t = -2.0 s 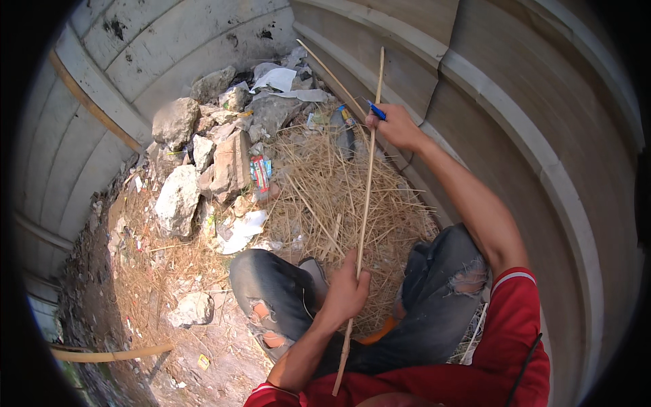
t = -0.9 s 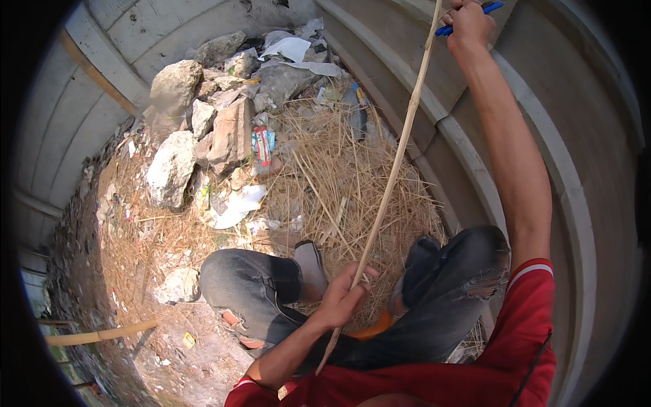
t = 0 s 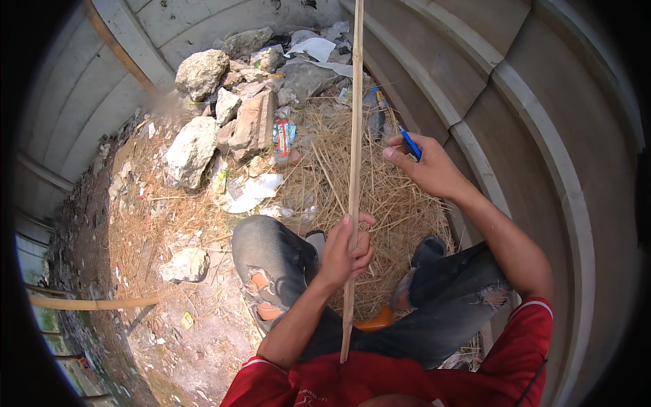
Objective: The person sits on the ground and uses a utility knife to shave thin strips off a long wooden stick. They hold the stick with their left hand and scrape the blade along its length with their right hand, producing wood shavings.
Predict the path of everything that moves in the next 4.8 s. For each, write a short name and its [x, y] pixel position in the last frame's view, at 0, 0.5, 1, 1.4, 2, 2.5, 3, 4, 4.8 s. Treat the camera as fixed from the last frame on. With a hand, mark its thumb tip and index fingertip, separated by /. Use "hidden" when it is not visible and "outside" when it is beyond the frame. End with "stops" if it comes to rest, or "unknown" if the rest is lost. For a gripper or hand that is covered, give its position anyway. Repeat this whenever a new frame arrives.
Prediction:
long wooden stick: [355, 173] [372, 179] [368, 194] [365, 186] [351, 181] [407, 191] [386, 181] [373, 183] [377, 186]
blue utility knife: [411, 144] [401, 177] [380, 201] [377, 164] [361, 174] [450, 86] [455, 105] [395, 153] [463, 86]
left hand: [346, 213]/[375, 220] [356, 201]/[382, 232] [357, 201]/[379, 215] [359, 200]/[375, 215] [344, 201]/[360, 218] [387, 243]/[389, 259] [384, 226]/[383, 235] [385, 200]/[382, 193] [378, 219]/[382, 220]
right hand: [389, 150]/[396, 143] [407, 190]/[414, 189] [396, 207]/[402, 201] [400, 159]/[402, 153] [381, 171]/[384, 164] [454, 97]/[459, 97] [433, 99]/[429, 112] [413, 155]/[415, 154] [442, 81]/[436, 88]

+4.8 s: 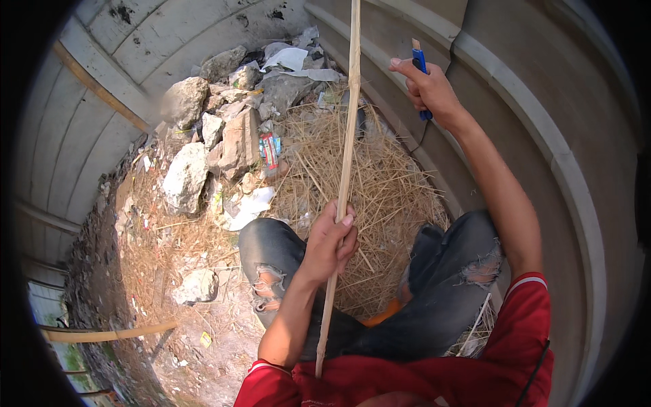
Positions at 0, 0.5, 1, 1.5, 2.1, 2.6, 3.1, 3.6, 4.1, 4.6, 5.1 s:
long wooden stick: [345, 183] [357, 171] [346, 168] [337, 169] [338, 172] [347, 190] [400, 231] [308, 169] [352, 184] [334, 189] [335, 197]
blue utility knife: [420, 67] [388, 101] [393, 122] [522, 99] [489, 93] [371, 128] [446, 64] [423, 79] [383, 97] [361, 151] [352, 135]
left hand: [349, 216]/[356, 216] [371, 144]/[376, 132] [361, 152]/[355, 129] [349, 165]/[343, 143] [348, 164]/[346, 145] [358, 188]/[351, 166] [390, 272]/[385, 246] [321, 152]/[315, 133] [365, 189]/[355, 162] [347, 186]/[339, 166] [346, 186]/[333, 171]
right hand: [396, 67]/[395, 76] [363, 103]/[368, 116] [389, 133]/[399, 133] [517, 85]/[514, 101] [474, 89]/[482, 98] [386, 129]/[390, 128] [448, 81]/[450, 83] [413, 83]/[421, 93] [363, 104]/[368, 120] [366, 161]/[381, 160] [370, 138]/[374, 135]

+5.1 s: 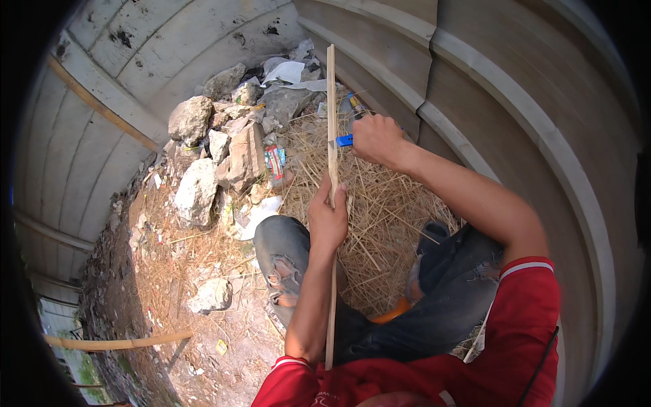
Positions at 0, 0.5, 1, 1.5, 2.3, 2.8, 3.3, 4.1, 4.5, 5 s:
long wooden stick: [334, 198] [402, 243] [331, 205] [356, 216] [330, 201] [345, 212] [320, 205] [382, 229] [313, 218] [314, 209]
blue utility knife: [346, 140] [422, 71] [352, 152] [366, 92] [370, 109] [354, 115] [332, 179] [399, 60] [357, 101] [324, 180]
left hand: [343, 187]/[331, 175] [398, 266]/[394, 244] [329, 188]/[343, 177] [357, 213]/[366, 201] [340, 196]/[335, 178] [352, 211]/[340, 193] [328, 197]/[327, 181] [387, 258]/[378, 235] [327, 221]/[315, 201] [322, 207]/[306, 191]
right hand: [363, 141]/[367, 138] [426, 82]/[429, 81] [368, 156]/[376, 151] [376, 112]/[382, 105] [382, 123]/[388, 119] [364, 130]/[373, 128] [348, 177]/[354, 173] [404, 78]/[410, 76] [371, 113]/[377, 110] [337, 172]/[344, 167]

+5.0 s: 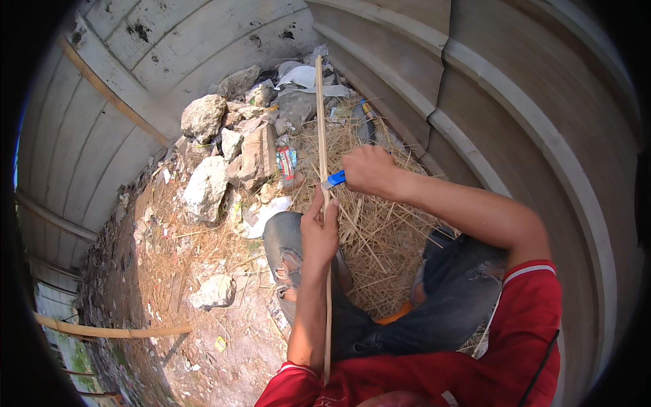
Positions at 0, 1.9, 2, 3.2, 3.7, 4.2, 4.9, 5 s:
long wooden stick: [327, 206] [384, 238] [400, 247] [328, 211] [354, 215] [332, 194] [348, 200] [335, 194]
blue utility knife: [338, 178] [412, 77] [420, 78] [341, 125] [414, 77] [345, 165] [409, 82] [387, 102]
left hand: [335, 203]/[320, 187] [388, 272]/[378, 242] [395, 283]/[387, 252] [340, 200]/[341, 207] [358, 229]/[356, 205] [334, 190]/[334, 171] [355, 211]/[349, 186] [342, 199]/[336, 175]
right hand: [351, 170]/[357, 166] [420, 88]/[424, 87] [426, 87]/[430, 86] [357, 124]/[364, 124] [420, 89]/[425, 88] [361, 170]/[367, 161] [415, 96]/[420, 95] [395, 113]/[400, 113]

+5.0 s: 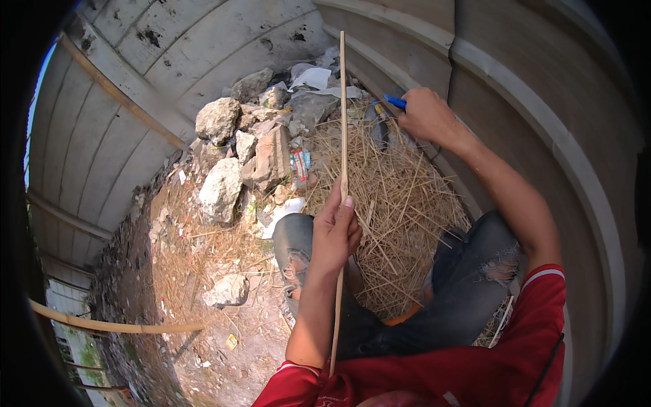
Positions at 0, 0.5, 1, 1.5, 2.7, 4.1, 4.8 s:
long wooden stick: [344, 196] [360, 209] [396, 233] [349, 201] [412, 267] [350, 198] [389, 232]
blue utility knife: [397, 103] [371, 120] [436, 77] [376, 159] [444, 93] [363, 165] [425, 82]
left hand: [351, 201]/[346, 177] [371, 213]/[359, 188] [396, 266]/[388, 239] [359, 198]/[345, 172] [391, 307]/[385, 279] [362, 194]/[350, 176] [396, 244]/[384, 219]
right hand: [405, 115]/[410, 114] [387, 125]/[391, 124] [446, 87]/[448, 86] [388, 164]/[397, 161] [451, 97]/[452, 98] [381, 172]/[385, 165] [438, 91]/[439, 88]

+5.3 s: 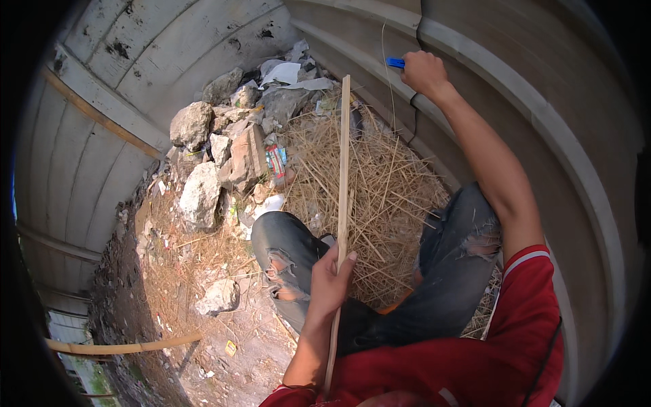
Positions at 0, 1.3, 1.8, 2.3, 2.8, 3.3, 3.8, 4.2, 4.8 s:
long wooden stick: [343, 234] [337, 199] [354, 221] [332, 204] [399, 236] [352, 218] [320, 211] [310, 210] [329, 212]
blue utility knife: [397, 63] [347, 105] [378, 89] [344, 166] [423, 72] [380, 83] [344, 137] [335, 173] [341, 179]
left hand: [354, 254]/[351, 237] [336, 185]/[356, 183] [347, 232]/[368, 226] [331, 201]/[348, 195] [392, 271]/[405, 259] [354, 236]/[364, 226] [336, 197]/[335, 203] [337, 197]/[321, 196] [336, 186]/[338, 194]
right hand: [410, 71]/[410, 68] [364, 107]/[367, 106] [393, 103]/[395, 99] [361, 169]/[364, 160] [430, 78]/[433, 78] [350, 96]/[370, 108] [349, 141]/[359, 134] [351, 170]/[353, 161] [360, 177]/[363, 172]

